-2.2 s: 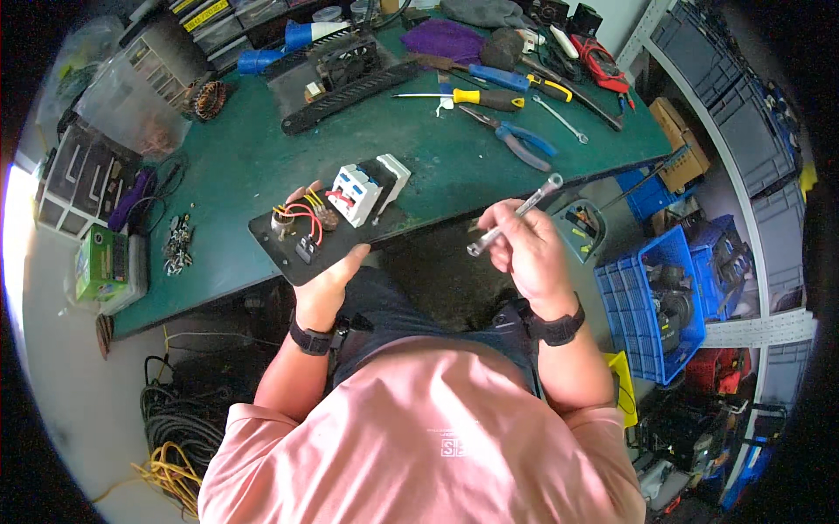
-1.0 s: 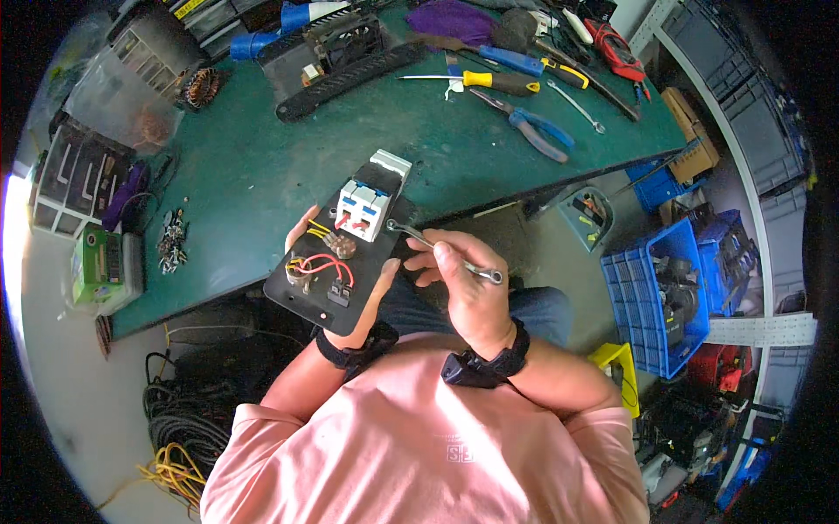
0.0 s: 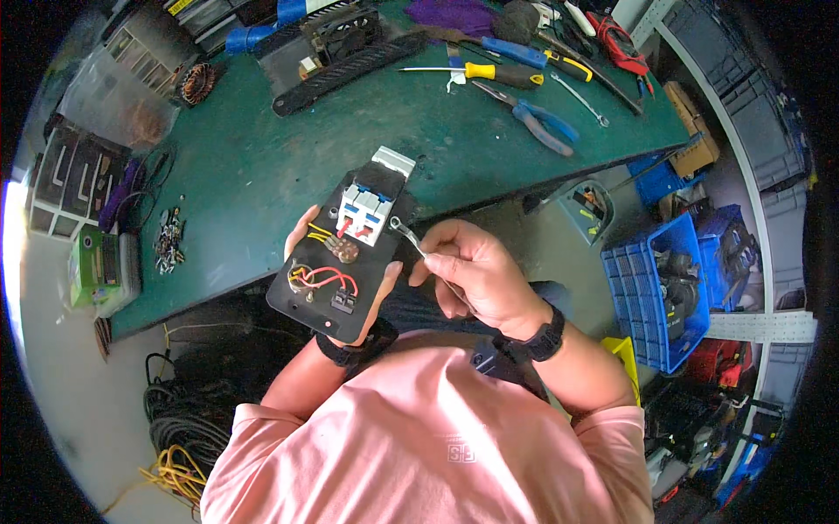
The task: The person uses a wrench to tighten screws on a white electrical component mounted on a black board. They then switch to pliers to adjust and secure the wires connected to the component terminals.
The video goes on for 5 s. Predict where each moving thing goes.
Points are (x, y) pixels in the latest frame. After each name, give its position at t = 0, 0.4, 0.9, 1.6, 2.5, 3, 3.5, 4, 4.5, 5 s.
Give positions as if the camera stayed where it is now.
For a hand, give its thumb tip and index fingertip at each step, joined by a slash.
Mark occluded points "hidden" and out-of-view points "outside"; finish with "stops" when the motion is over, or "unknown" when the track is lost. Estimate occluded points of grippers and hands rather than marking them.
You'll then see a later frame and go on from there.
black panel with white circuit breaker: (345, 244) (352, 250) (348, 248) (352, 250) (343, 237) (352, 227) (349, 235) stops
silver offset ring wrench: (434, 266) (420, 282) (426, 268) (401, 235) (399, 252) (408, 255) (407, 247) (414, 237) (428, 223) (429, 223)
left hand: (403, 264)/(310, 211) (401, 266)/(321, 215) (402, 268)/(302, 227) (391, 257)/(311, 218) (309, 301)/(271, 258) (363, 308)/(323, 230) (365, 307)/(324, 240) stops
right hand: (433, 256)/(419, 254) (412, 267)/(398, 286) (414, 256)/(420, 284) (412, 248)/(416, 277) (386, 234)/(390, 265) (395, 239)/(404, 273) (399, 245)/(417, 270) (405, 238)/(420, 262) (418, 226)/(438, 244) (420, 225)/(443, 239)

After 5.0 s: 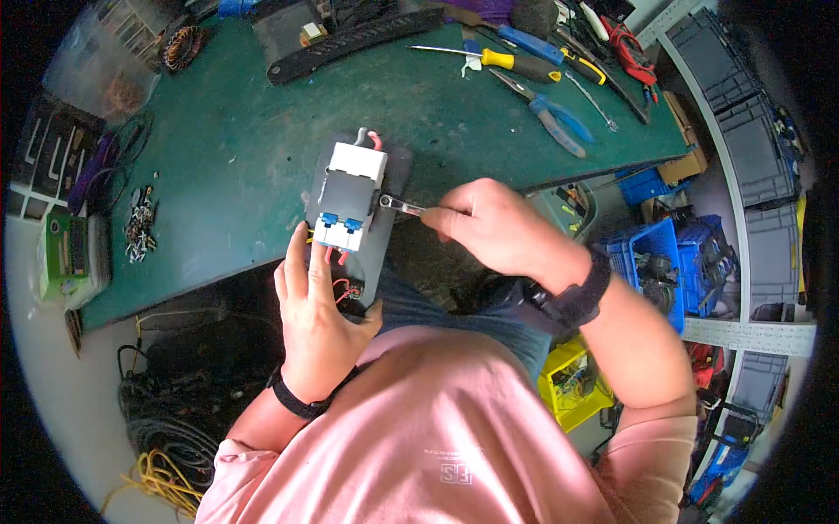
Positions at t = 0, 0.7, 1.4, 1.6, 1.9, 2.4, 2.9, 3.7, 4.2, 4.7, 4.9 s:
black panel with white circuit breaker: (347, 224) (351, 225) (343, 223) (345, 224) (350, 216) (350, 223) (349, 219) (335, 215) (280, 158) (261, 155) (259, 155)
silver offset ring wrench: (435, 216) (404, 253) (429, 204) (429, 203) (436, 197) (392, 120) (391, 106) (395, 101) (488, 133) (504, 193) (501, 192)
left hand: (362, 304)/(320, 230) (365, 300)/(326, 237) (361, 299)/(320, 236) (364, 300)/(320, 235) (365, 307)/(319, 226) (370, 303)/(322, 228) (365, 301)/(293, 229) (352, 295)/(265, 225) (211, 199)/(235, 191) (183, 166)/(238, 188) (181, 168)/(238, 196)
right hand: (428, 218)/(449, 234) (395, 240)/(397, 282) (421, 207)/(449, 219) (423, 206)/(450, 216) (428, 203)/(453, 218) (377, 155)/(399, 141) (363, 132)/(388, 134) (372, 113)/(394, 121) (466, 153)/(467, 150) (488, 214)/(490, 207) (487, 206)/(490, 199)

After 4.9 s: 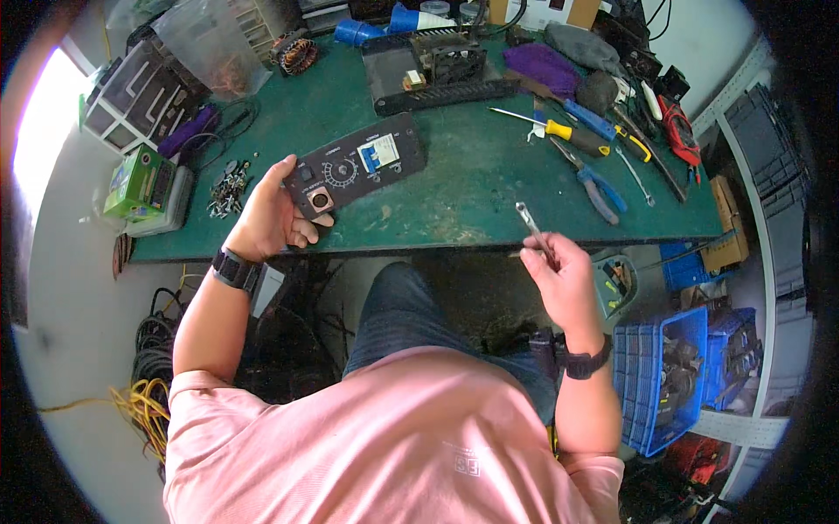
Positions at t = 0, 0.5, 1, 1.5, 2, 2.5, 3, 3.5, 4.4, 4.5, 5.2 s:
black panel with white circuit breaker: (354, 166) (355, 165) (354, 165) (357, 164) (354, 165) (364, 173) (362, 173) (382, 198) (389, 208) (394, 204) (395, 211)
silver offset ring wrench: (540, 240) (540, 185) (540, 186) (537, 184) (535, 183) (546, 191) (539, 186) (551, 172) stops
blue-handled needle-nose pliers: (585, 173) (585, 173) (585, 173) (585, 173) (585, 173) (585, 173) (585, 173) (585, 173) (620, 185) (637, 209) (449, 282)
left hand: (288, 155)/(328, 194) (290, 156)/(331, 195) (291, 156)/(332, 197) (295, 155)/(336, 197) (296, 155)/(336, 197) (308, 164)/(344, 197) (297, 176)/(328, 199) (344, 249)/(325, 188) (364, 260)/(339, 181) (370, 254)/(349, 176) (375, 249)/(368, 185)
right hand: (526, 249)/(530, 245) (544, 191)/(546, 189) (544, 192)/(545, 185) unknown

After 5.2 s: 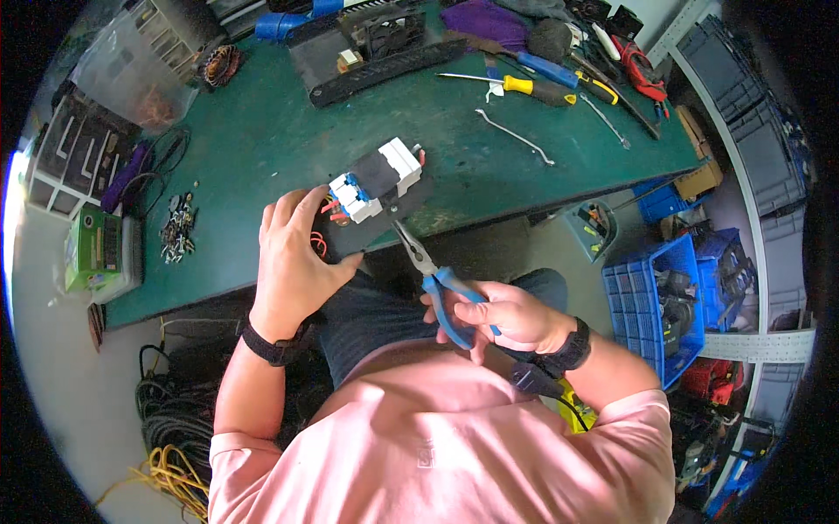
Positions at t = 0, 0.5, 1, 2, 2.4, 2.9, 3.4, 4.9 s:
blue-handled needle-nose pliers: (434, 275) (427, 271) (417, 268) (423, 268) (425, 268) (431, 264) (452, 256) (414, 264)
left hand: (344, 256)/(320, 188) (349, 259)/(323, 193) (363, 264)/(324, 209) (356, 264)/(326, 205) (355, 268)/(327, 209) (354, 270)/(327, 213) (343, 263)/(331, 201) (363, 264)/(331, 211)
right hand: (458, 305)/(427, 299) (450, 308)/(415, 305) (435, 308)/(390, 309) (448, 278)/(407, 300) (443, 277)/(411, 303) (443, 275)/(424, 302) (464, 268)/(459, 295) (431, 278)/(392, 296)

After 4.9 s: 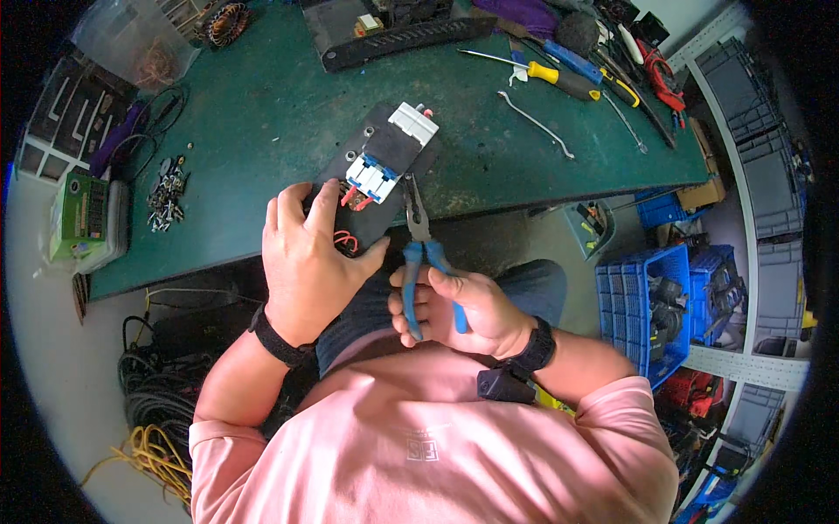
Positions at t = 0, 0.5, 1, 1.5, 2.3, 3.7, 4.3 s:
blue-handled needle-nose pliers: (422, 248) (437, 245) (462, 245) (468, 243) (469, 240) (457, 240) (464, 242)
left hand: (365, 243)/(335, 183) (363, 245)/(334, 181) (345, 243)/(340, 174) (346, 245)/(340, 172) (350, 247)/(336, 175) stops
right hand: (439, 264)/(394, 280) (452, 256)/(418, 281) (479, 252)/(464, 285) (494, 252)/(466, 281) (487, 239)/(467, 277) (470, 247)/(448, 276) (484, 257)/(457, 277)

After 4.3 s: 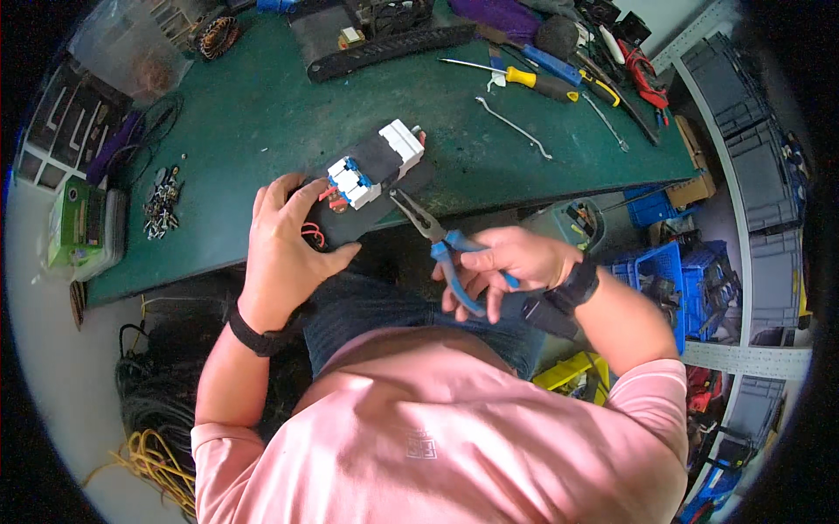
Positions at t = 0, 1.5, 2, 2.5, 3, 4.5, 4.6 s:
blue-handled needle-nose pliers: (443, 242) (533, 211) (567, 127) (561, 132) (561, 132) (608, 176) (532, 217)
left hand: (340, 247)/(320, 184) (338, 244)/(320, 178) (340, 251)/(313, 173) (354, 252)/(323, 181) (355, 253)/(326, 183) (340, 256)/(301, 182) (339, 255)/(301, 182)
right hand: (464, 257)/(440, 277) (539, 232)/(528, 236) (562, 136)/(580, 127) (400, 188)/(415, 183) (404, 183)/(414, 179) (613, 203)/(576, 188) (547, 253)/(507, 238)

